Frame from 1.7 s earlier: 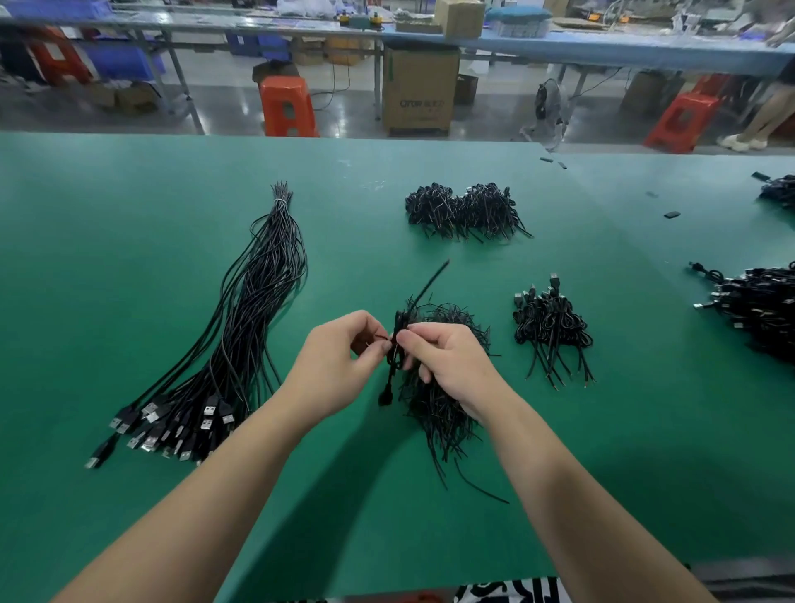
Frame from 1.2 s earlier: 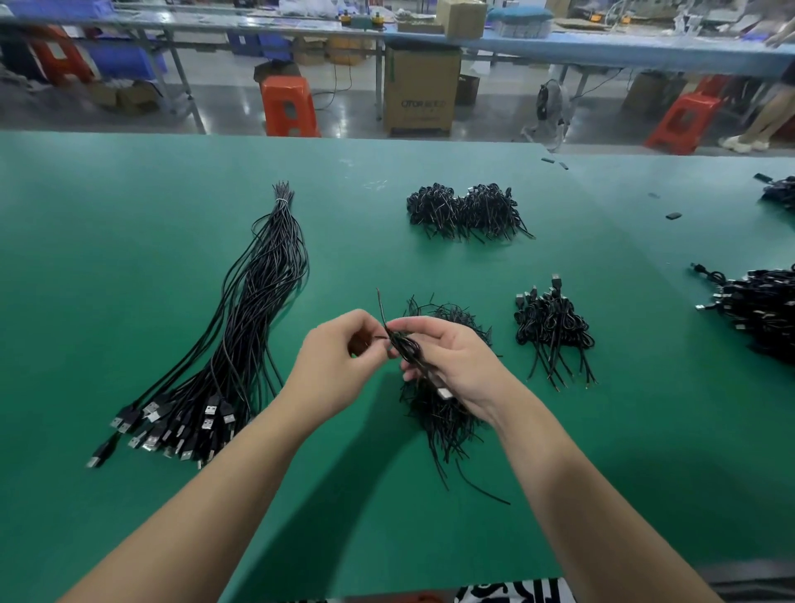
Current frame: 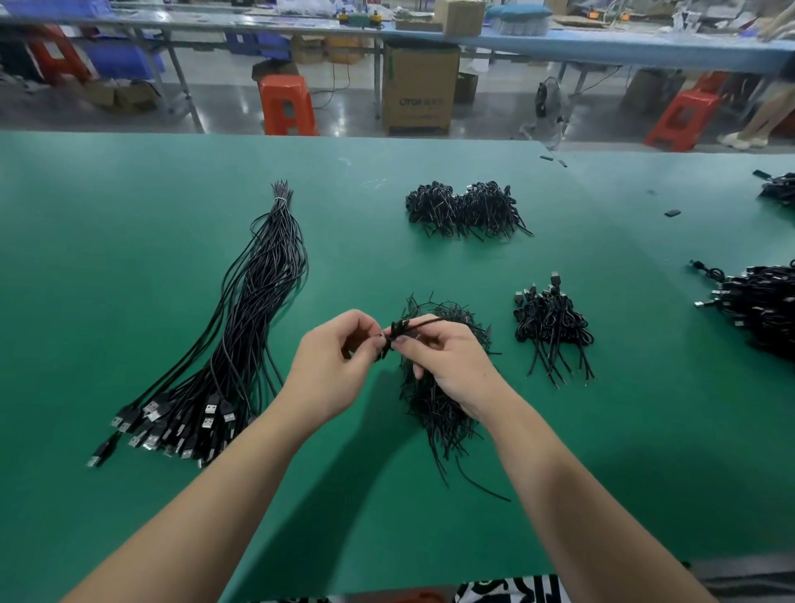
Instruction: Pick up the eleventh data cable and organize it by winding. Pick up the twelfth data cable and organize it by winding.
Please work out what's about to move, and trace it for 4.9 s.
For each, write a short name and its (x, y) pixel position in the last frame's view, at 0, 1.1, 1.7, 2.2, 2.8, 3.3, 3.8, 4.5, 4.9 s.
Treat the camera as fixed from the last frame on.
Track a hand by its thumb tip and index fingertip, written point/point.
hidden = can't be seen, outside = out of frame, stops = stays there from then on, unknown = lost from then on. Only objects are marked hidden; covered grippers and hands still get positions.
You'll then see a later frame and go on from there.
black USB data cable: (396, 334) (394, 341) (396, 344) (440, 343) (542, 310) (536, 318) hidden hidden hidden
left hand: (378, 337)/(377, 344) (364, 338)/(380, 338) (385, 340)/(383, 339) (350, 345)/(335, 327) (347, 372)/(338, 356) (347, 373)/(337, 354) (349, 369)/(341, 352) (219, 386)/(252, 395) (240, 390)/(249, 391)
right hand: (392, 340)/(389, 333) (396, 331)/(396, 360) (395, 332)/(390, 363) (431, 332)/(437, 345) (536, 299)/(558, 292) (524, 301)/(554, 309) (392, 306)/(396, 310) (338, 390)/(340, 394) (339, 391)/(339, 397)

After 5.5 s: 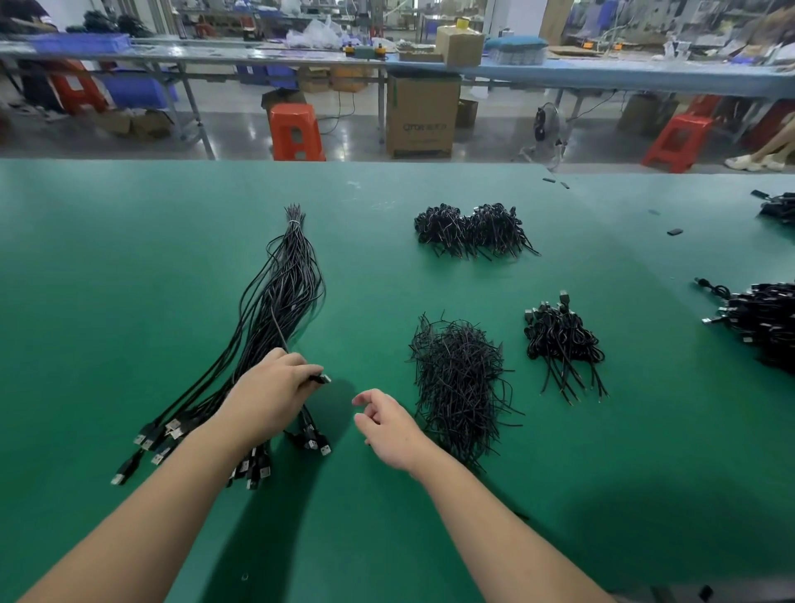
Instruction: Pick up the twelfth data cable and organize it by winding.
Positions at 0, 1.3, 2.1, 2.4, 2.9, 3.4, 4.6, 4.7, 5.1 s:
black USB data cable: (284, 348) (370, 394) (390, 463) (394, 473) (392, 475) (378, 432) (364, 409) (362, 407) (317, 328)
left hand: (319, 377)/(323, 363) (353, 399)/(355, 395) (349, 285)/(382, 298) (360, 292)/(397, 306) (360, 301)/(398, 316) (364, 332)/(382, 381) (356, 388)/(349, 421) (358, 380)/(347, 409) (297, 280)/(334, 282)
right hand: (358, 410)/(353, 403) (423, 288)/(404, 310) (383, 320)/(374, 348) (372, 337)/(366, 368) (367, 340)/(366, 372) (371, 352)/(383, 377) (371, 362)/(378, 382) (370, 361)/(377, 382) (357, 373)/(365, 397)

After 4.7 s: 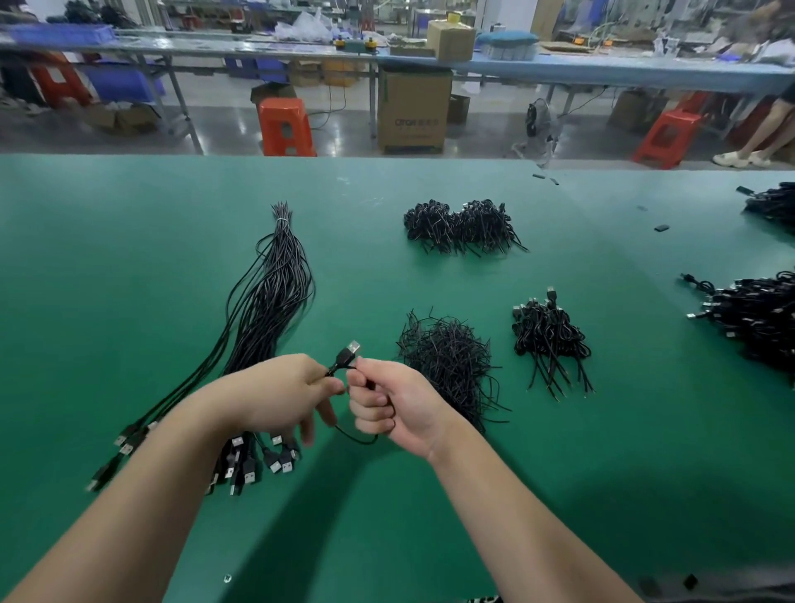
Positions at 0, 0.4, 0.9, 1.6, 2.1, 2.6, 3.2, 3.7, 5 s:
black USB data cable: (345, 405) (299, 326) (326, 350) (324, 341) (339, 381) (355, 377) (340, 376) (362, 345) (431, 344)
left hand: (341, 379)/(330, 408) (278, 278)/(316, 279) (333, 347)/(340, 366) (327, 300)/(346, 316) (355, 351)/(361, 385) (348, 361)/(357, 393) (344, 364)/(344, 371) (372, 336)/(370, 348) (373, 408)/(372, 412)
right hand: (353, 360)/(360, 381) (341, 371)/(347, 396) (368, 340)/(369, 361) (340, 375)/(327, 366) (327, 414)/(350, 398) (346, 391)/(350, 373) (324, 387)/(330, 385) (364, 348)/(350, 348) (431, 341)/(424, 365)

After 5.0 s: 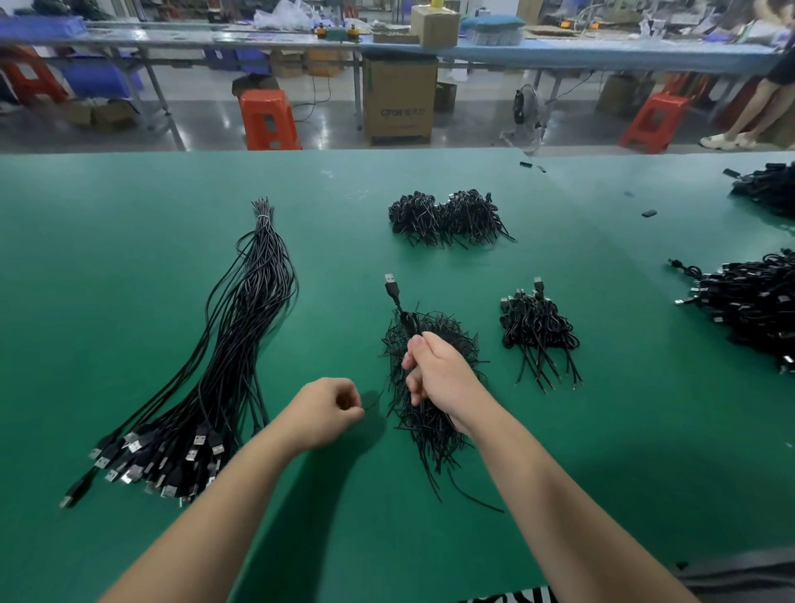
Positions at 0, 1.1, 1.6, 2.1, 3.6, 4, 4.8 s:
black USB data cable: (415, 342) (387, 343) (358, 357) (360, 356) (349, 390) (360, 378) (374, 377)
black twist tie: hidden (357, 361) (364, 357) (365, 358) (356, 381) (360, 376) (367, 366)
left hand: (358, 408)/(357, 413) (345, 387)/(348, 398) (342, 362)/(348, 372) (341, 374)/(342, 379) (352, 376)/(346, 383) (359, 361)/(359, 373) (359, 367)/(353, 369)
right hand: (415, 338)/(408, 364) (385, 347)/(378, 360) (361, 362)/(358, 383) (367, 355)/(376, 383) (351, 393)/(369, 410) (361, 379)/(364, 377) (372, 367)/(357, 379)

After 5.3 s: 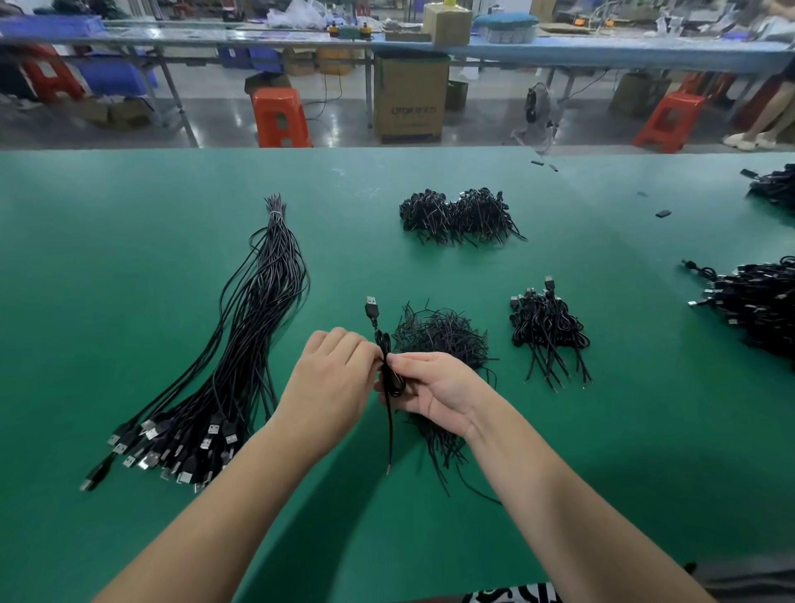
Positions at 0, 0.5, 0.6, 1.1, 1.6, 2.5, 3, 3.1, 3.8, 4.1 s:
black USB data cable: (388, 368) (379, 351) (380, 357) (363, 351) (379, 367) (367, 364) (376, 361) (375, 358) (373, 373) (370, 368)
black twist tie: (383, 361) (368, 351) (371, 355) (351, 344) (370, 358) (368, 357) (371, 357) (369, 356) (371, 362) (372, 365)
left hand: (371, 356)/(368, 361) (365, 353)/(364, 360) (366, 354)/(367, 361) (345, 345)/(350, 352) (358, 356)/(360, 364) (348, 357)/(354, 363) (360, 356)/(364, 367) (357, 353)/(362, 362) (347, 374)/(366, 371) (360, 363)/(363, 366)
right hand: (383, 362)/(370, 367) (375, 357)/(369, 348) (377, 353)/(372, 355) (379, 367)/(357, 343) (369, 341)/(375, 335) (366, 348)/(355, 373) (382, 349)/(369, 339) (379, 365)/(363, 340) (378, 345)/(375, 389) (377, 363)/(383, 389)

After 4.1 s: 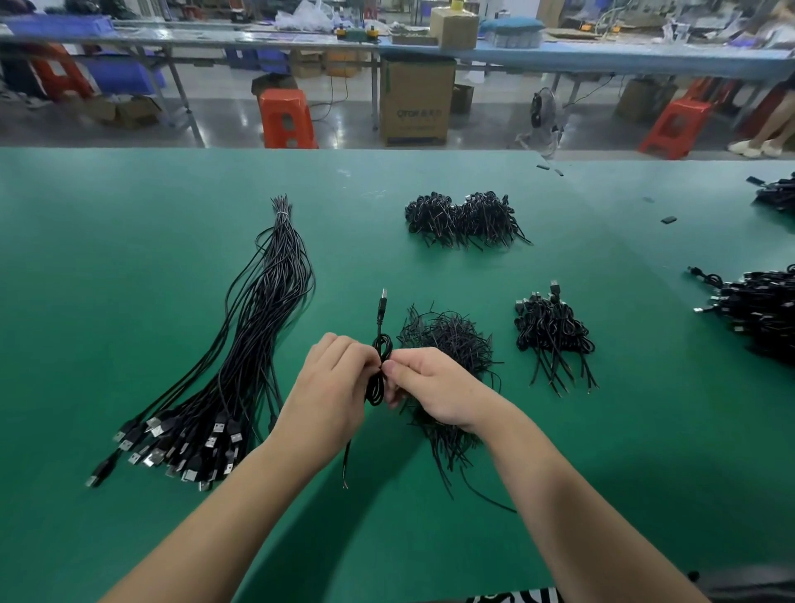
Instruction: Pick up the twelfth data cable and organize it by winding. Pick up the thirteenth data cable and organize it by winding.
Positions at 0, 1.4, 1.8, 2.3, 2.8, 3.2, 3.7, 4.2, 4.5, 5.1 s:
black USB data cable: (378, 369) (515, 317) (512, 329) (522, 331) (513, 330) stops
black USB data cable: hidden hidden hidden hidden hidden hidden (234, 360) (235, 361) (242, 354) (286, 350)
left hand: (367, 365)/(369, 367) (314, 374)/(302, 350) (314, 374)/(302, 350) (314, 374)/(302, 350) (314, 374)/(302, 350) (301, 362)/(304, 352) (230, 367)/(217, 378) (238, 370)/(221, 372) (240, 358)/(231, 356) (305, 357)/(306, 361)
right hand: (383, 364)/(389, 391) (506, 304)/(522, 314) (499, 323)/(521, 324) (504, 312)/(526, 307) (334, 372)/(342, 363) (338, 393)/(340, 372) (339, 394)/(338, 374) (338, 394)/(337, 376) (337, 395)/(334, 377) (321, 392)/(330, 390)

